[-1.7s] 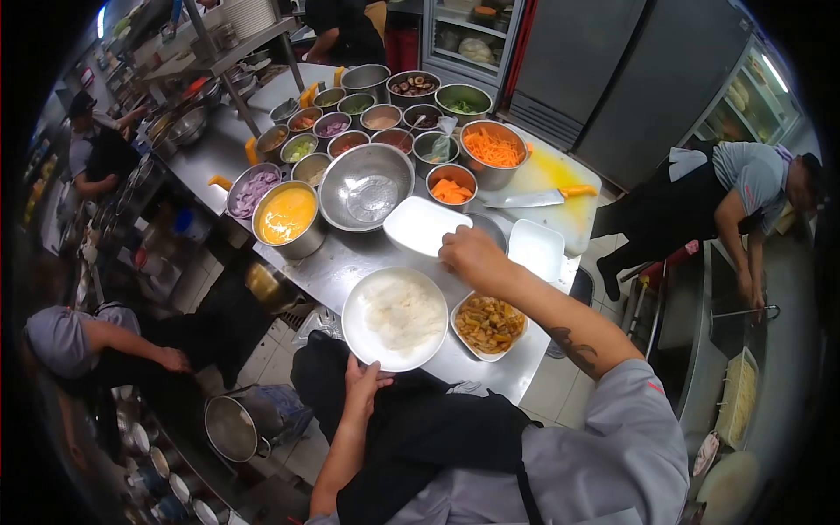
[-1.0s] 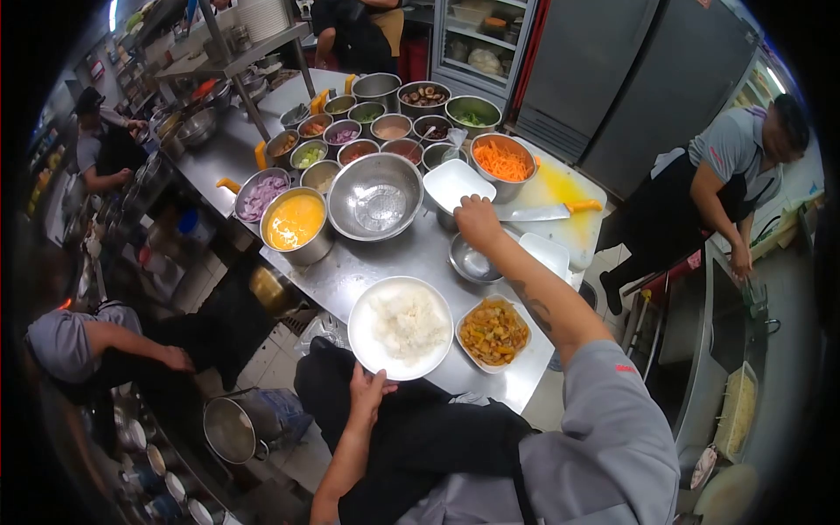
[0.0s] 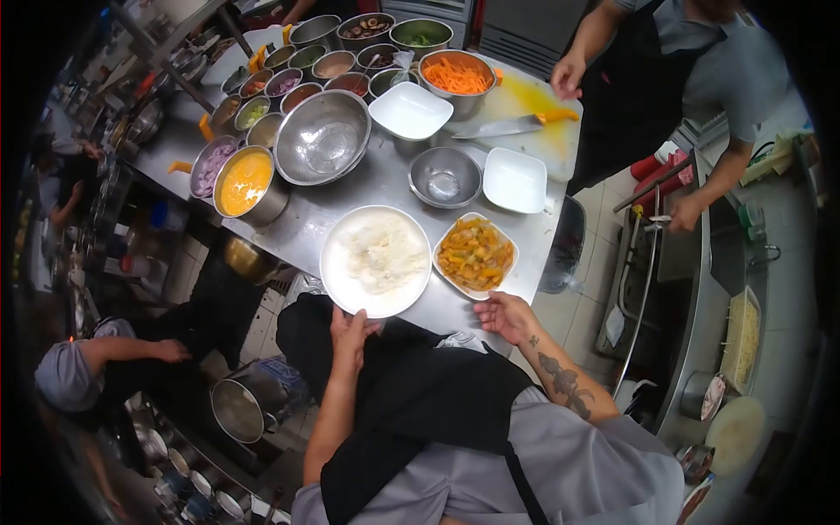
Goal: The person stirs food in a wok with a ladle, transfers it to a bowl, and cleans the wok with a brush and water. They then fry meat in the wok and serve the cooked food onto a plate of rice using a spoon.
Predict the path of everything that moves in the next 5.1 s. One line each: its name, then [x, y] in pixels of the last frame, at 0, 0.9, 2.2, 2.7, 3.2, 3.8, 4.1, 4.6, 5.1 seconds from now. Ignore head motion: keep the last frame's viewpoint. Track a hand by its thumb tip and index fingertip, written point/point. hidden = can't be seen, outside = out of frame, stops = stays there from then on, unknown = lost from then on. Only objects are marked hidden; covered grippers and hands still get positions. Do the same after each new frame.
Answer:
round white plate of rice: [375, 261] [393, 253] [393, 253] [400, 251] [403, 258] [402, 263] stops
metal serving spoon: hidden hidden [339, 170] [449, 274] [545, 276] [527, 270] stops
left hand: [363, 310]/[352, 294] [299, 326]/[271, 311] [297, 323]/[277, 311] [368, 295]/[362, 286] [373, 303]/[368, 290] [378, 307]/[371, 284] [379, 306]/[375, 281] [381, 312]/[373, 283] [377, 305]/[375, 295]
right hand: [491, 294]/[482, 300] [407, 121]/[400, 95] [326, 187]/[318, 215] [470, 309]/[456, 309] [574, 288]/[572, 289] [550, 271]/[552, 274] [546, 282]/[546, 283] stops

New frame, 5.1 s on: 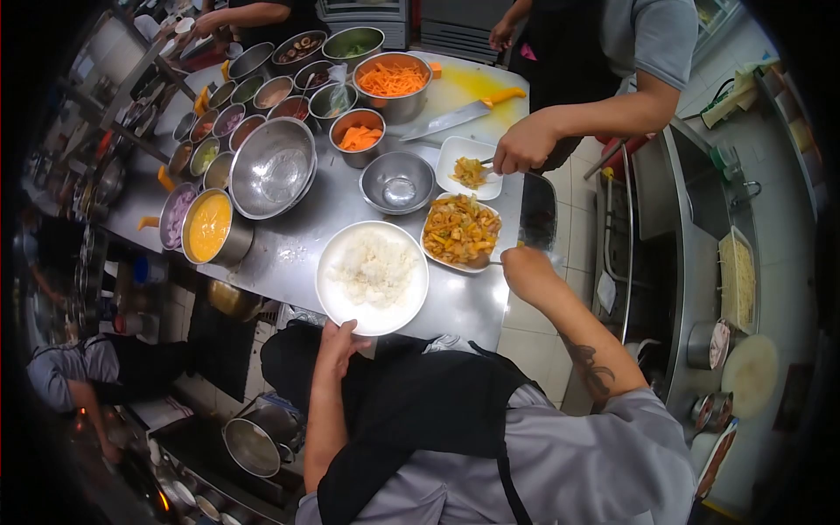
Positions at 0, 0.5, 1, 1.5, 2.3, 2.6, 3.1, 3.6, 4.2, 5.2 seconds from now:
white square dish of stir-fry: [461, 232] [461, 232] [461, 232] [465, 232] [440, 235] [388, 243] [342, 255] [328, 255] [320, 254] [318, 248]
metal serving spoon: [488, 261] [489, 259] [498, 258] [501, 257] [480, 264] [425, 263] [378, 276] [371, 275] [391, 265] [346, 250]
left hand: [353, 322]/[351, 312] [375, 315]/[365, 315] [457, 275]/[447, 270] [455, 260]/[453, 254] [426, 267]/[420, 253] [379, 281]/[375, 266] [338, 294]/[334, 281] [325, 293]/[322, 280] [317, 289]/[313, 279] [315, 285]/[314, 271]
right hand: [512, 266]/[512, 270] [511, 261]/[511, 263] [517, 259]/[516, 261] [521, 258]/[521, 261] [510, 257]/[510, 257] [444, 265]/[445, 263] [395, 274]/[395, 271] [392, 274]/[393, 272] [411, 263]/[414, 262] [385, 259]/[390, 254]

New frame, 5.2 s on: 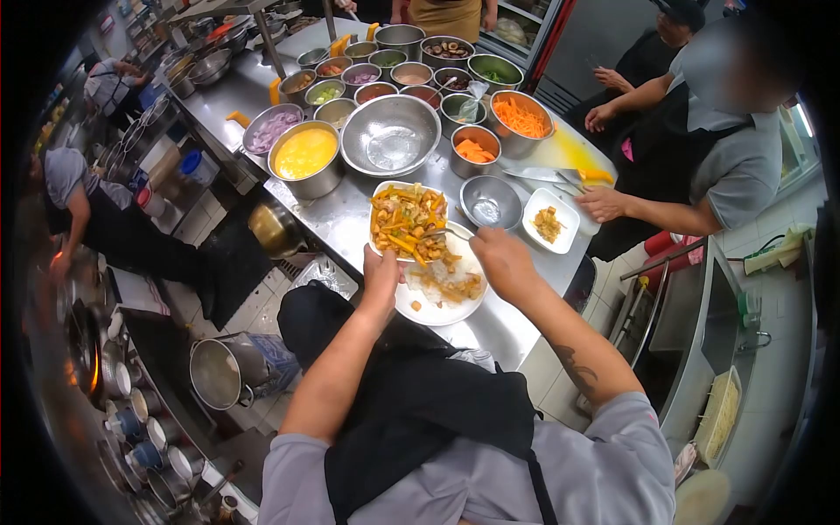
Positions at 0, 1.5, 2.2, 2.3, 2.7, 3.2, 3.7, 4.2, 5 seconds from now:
white square dish of stir-fry: [408, 222] [412, 211] [414, 212] [416, 213] [416, 212] [412, 212] [409, 211] [408, 210] [447, 211]
metal serving spoon: [449, 232] [465, 233] [478, 254] [471, 234] [467, 234] [460, 245] [467, 250] [464, 256] [494, 263]
left hand: [391, 252]/[394, 240] [397, 240]/[392, 221] [401, 241]/[400, 224] [402, 242]/[400, 225] [401, 244]/[399, 226] [398, 240]/[396, 224] [394, 241]/[394, 225] [392, 240]/[389, 224] [426, 246]/[427, 232]
right hand: [479, 255]/[483, 254] [502, 251]/[501, 249] [510, 277]/[508, 276] [507, 263]/[506, 261] [497, 259]/[500, 257] [496, 272]/[500, 270] [503, 274]/[505, 273] [498, 277]/[500, 275] [526, 281]/[524, 283]

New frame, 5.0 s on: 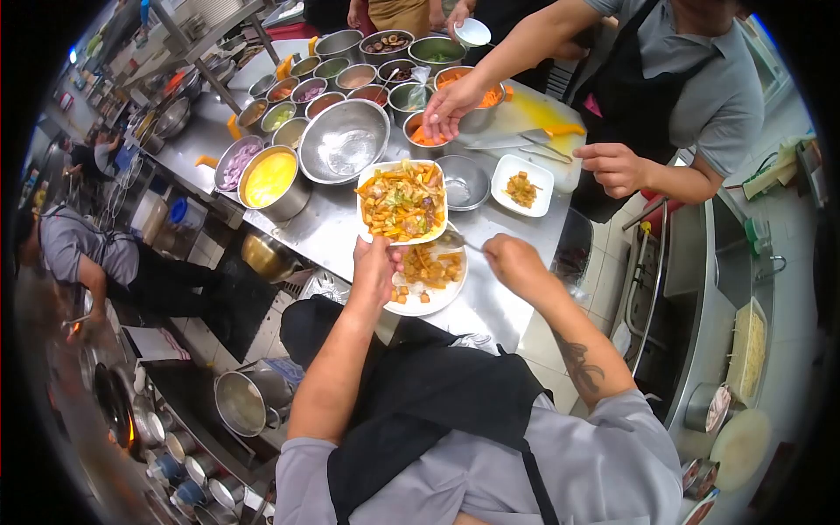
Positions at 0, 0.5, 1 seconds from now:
white square dish of stir-fry: [402, 202] [479, 220] [509, 243]
metal serving spoon: [461, 241] [476, 298] [538, 294]
left hand: [388, 240]/[388, 227] [459, 248]/[463, 240] [489, 265]/[491, 257]
right hand: [497, 253]/[496, 256] [507, 317]/[504, 312] [557, 337]/[557, 330]

